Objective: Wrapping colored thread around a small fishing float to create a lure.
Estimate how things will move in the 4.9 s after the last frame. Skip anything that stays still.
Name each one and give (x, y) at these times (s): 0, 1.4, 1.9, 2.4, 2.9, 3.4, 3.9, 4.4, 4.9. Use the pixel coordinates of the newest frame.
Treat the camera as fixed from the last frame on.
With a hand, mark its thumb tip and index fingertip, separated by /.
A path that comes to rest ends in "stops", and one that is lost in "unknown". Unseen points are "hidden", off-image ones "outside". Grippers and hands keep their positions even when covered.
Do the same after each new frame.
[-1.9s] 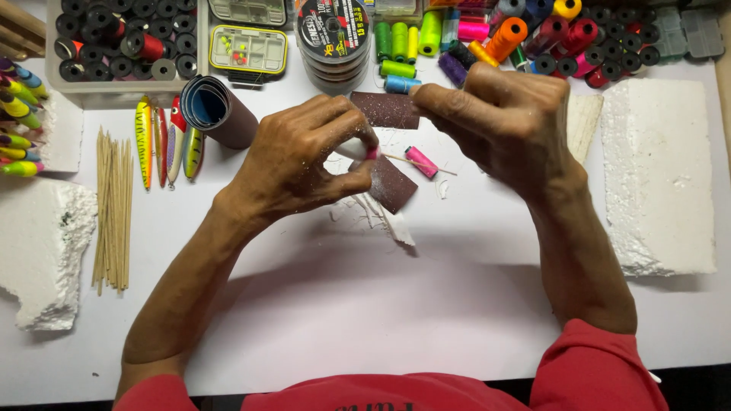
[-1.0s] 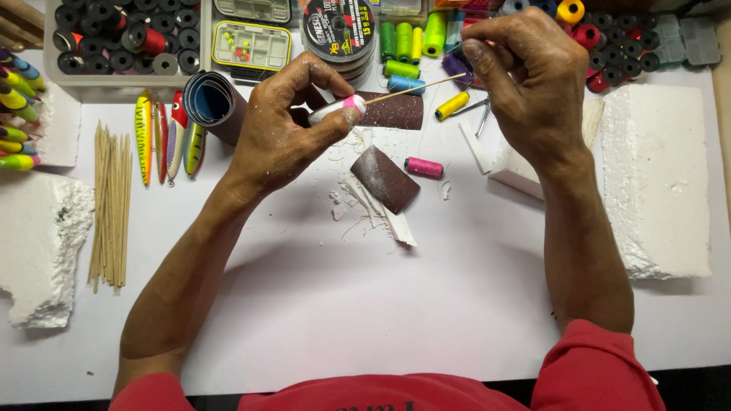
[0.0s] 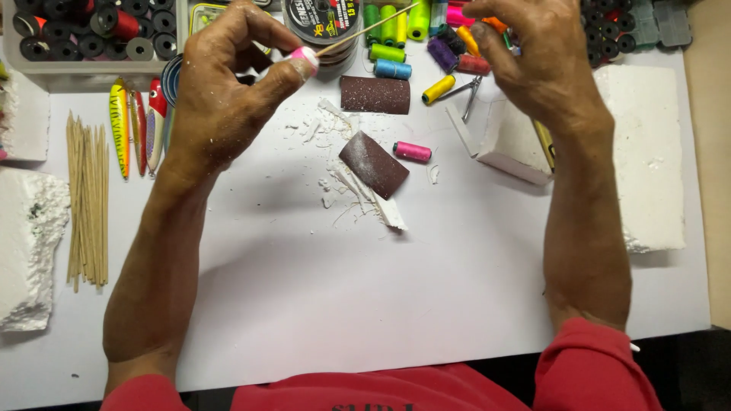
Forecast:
white foam float with pink thread band on a wooden skewer: (302, 58) (357, 112) (366, 132) (349, 87) (371, 153) (345, 86) (374, 158) (351, 123) (355, 82)
left hand: (309, 58)/(296, 53) (351, 124)/(347, 110) (365, 141)/(361, 120) (347, 87)/(340, 81) (367, 160)/(369, 151) (345, 90)/(332, 83) (371, 169)/(373, 154) (354, 133)/(358, 86) (358, 96)/(356, 65)
right hand: (475, 26)/(466, 14) (372, 91)/(373, 91) (373, 93)/(373, 87) (377, 117)/(375, 108) (391, 87)/(392, 75) (365, 141)/(361, 130) (393, 95)/(394, 87) (366, 131)/(353, 117) (380, 160)/(388, 159)

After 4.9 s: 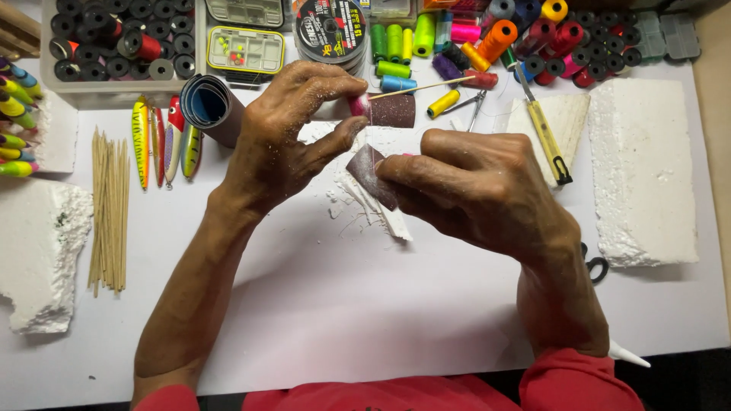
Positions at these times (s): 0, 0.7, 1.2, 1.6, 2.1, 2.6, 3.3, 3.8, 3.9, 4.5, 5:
white foam float with pink thread band on a wooden skewer: (359, 104) (364, 105) (364, 107) (368, 137) (392, 181) (382, 151) (354, 92) (351, 95) (344, 92) (356, 117) (339, 112)
left hand: (362, 117)/(359, 88) (365, 117)/(375, 88) (362, 106)/(374, 103) (369, 135)/(381, 134) (394, 168)/(403, 192) (381, 157)/(377, 141) (344, 113)/(366, 71) (366, 118)/(352, 84) (359, 114)/(352, 83) (358, 123)/(377, 112) (336, 120)/(349, 116)
right hand: (381, 177)/(389, 176) (374, 133)/(377, 112) (406, 102)/(404, 99) (401, 101)/(404, 97) (379, 126)/(385, 122) (383, 110)/(385, 108) (381, 118)/(383, 114) (383, 127)/(375, 119) (382, 126)/(384, 127) (426, 78)/(429, 79) (470, 54)/(470, 60)

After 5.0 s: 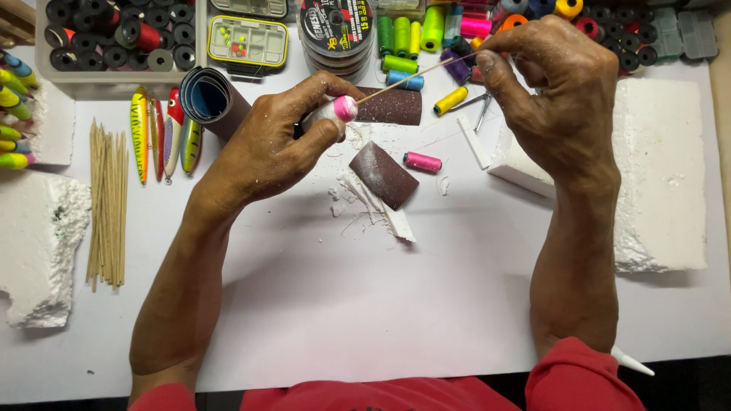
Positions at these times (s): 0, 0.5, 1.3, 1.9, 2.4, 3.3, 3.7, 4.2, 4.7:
white foam float with pink thread band on a wooden skewer: (344, 108) (333, 102) (329, 102) (335, 110) (339, 116) (329, 106) (341, 122) (339, 94) (357, 103)
left hand: (341, 117)/(354, 113) (335, 108)/(352, 99) (329, 110)/(339, 108) (326, 123)/(354, 113) (338, 124)/(353, 121) (329, 117)/(343, 111) (337, 135)/(354, 120) (339, 99)/(367, 78) (351, 112)/(385, 86)
right hand: (483, 49)/(482, 55) (538, 14)/(533, 31) outside/(662, 12) (421, 100)/(405, 95) (488, 44)/(484, 60) (477, 88)/(473, 90) (499, 35)/(490, 44) (467, 93)/(461, 78) (386, 102)/(385, 105)

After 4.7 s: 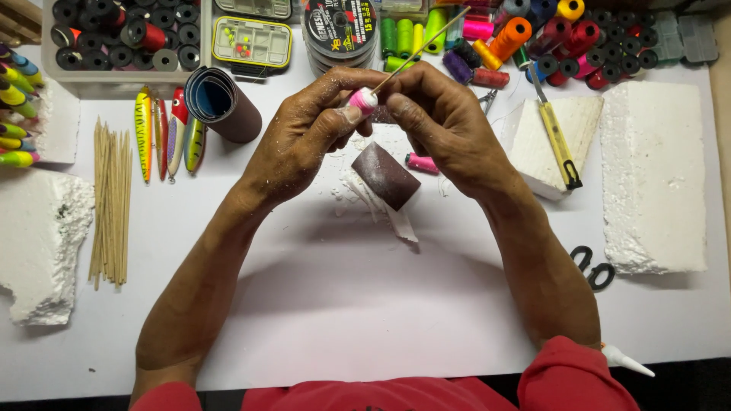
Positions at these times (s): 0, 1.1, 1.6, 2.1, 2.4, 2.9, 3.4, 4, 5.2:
white foam float with pink thread band on a wooden skewer: (362, 103) (391, 145) (385, 135) (383, 136) (385, 133) (393, 133) (396, 140) (374, 110) (384, 139)
left hand: (356, 111)/(389, 87) (390, 138)/(386, 169) (365, 124)/(383, 151) (366, 121)/(379, 151) (369, 129)/(378, 139) (391, 144)/(398, 125) (394, 147)/(399, 140) (376, 123)/(371, 107) (376, 150)/(374, 127)
right hand: (391, 103)/(390, 105) (399, 101)/(405, 96) (399, 100)/(405, 94) (398, 100)/(401, 97) (402, 96)/(407, 93) (404, 94)/(409, 92) (403, 99)/(411, 97) (387, 115)/(380, 105) (417, 109)/(419, 96)

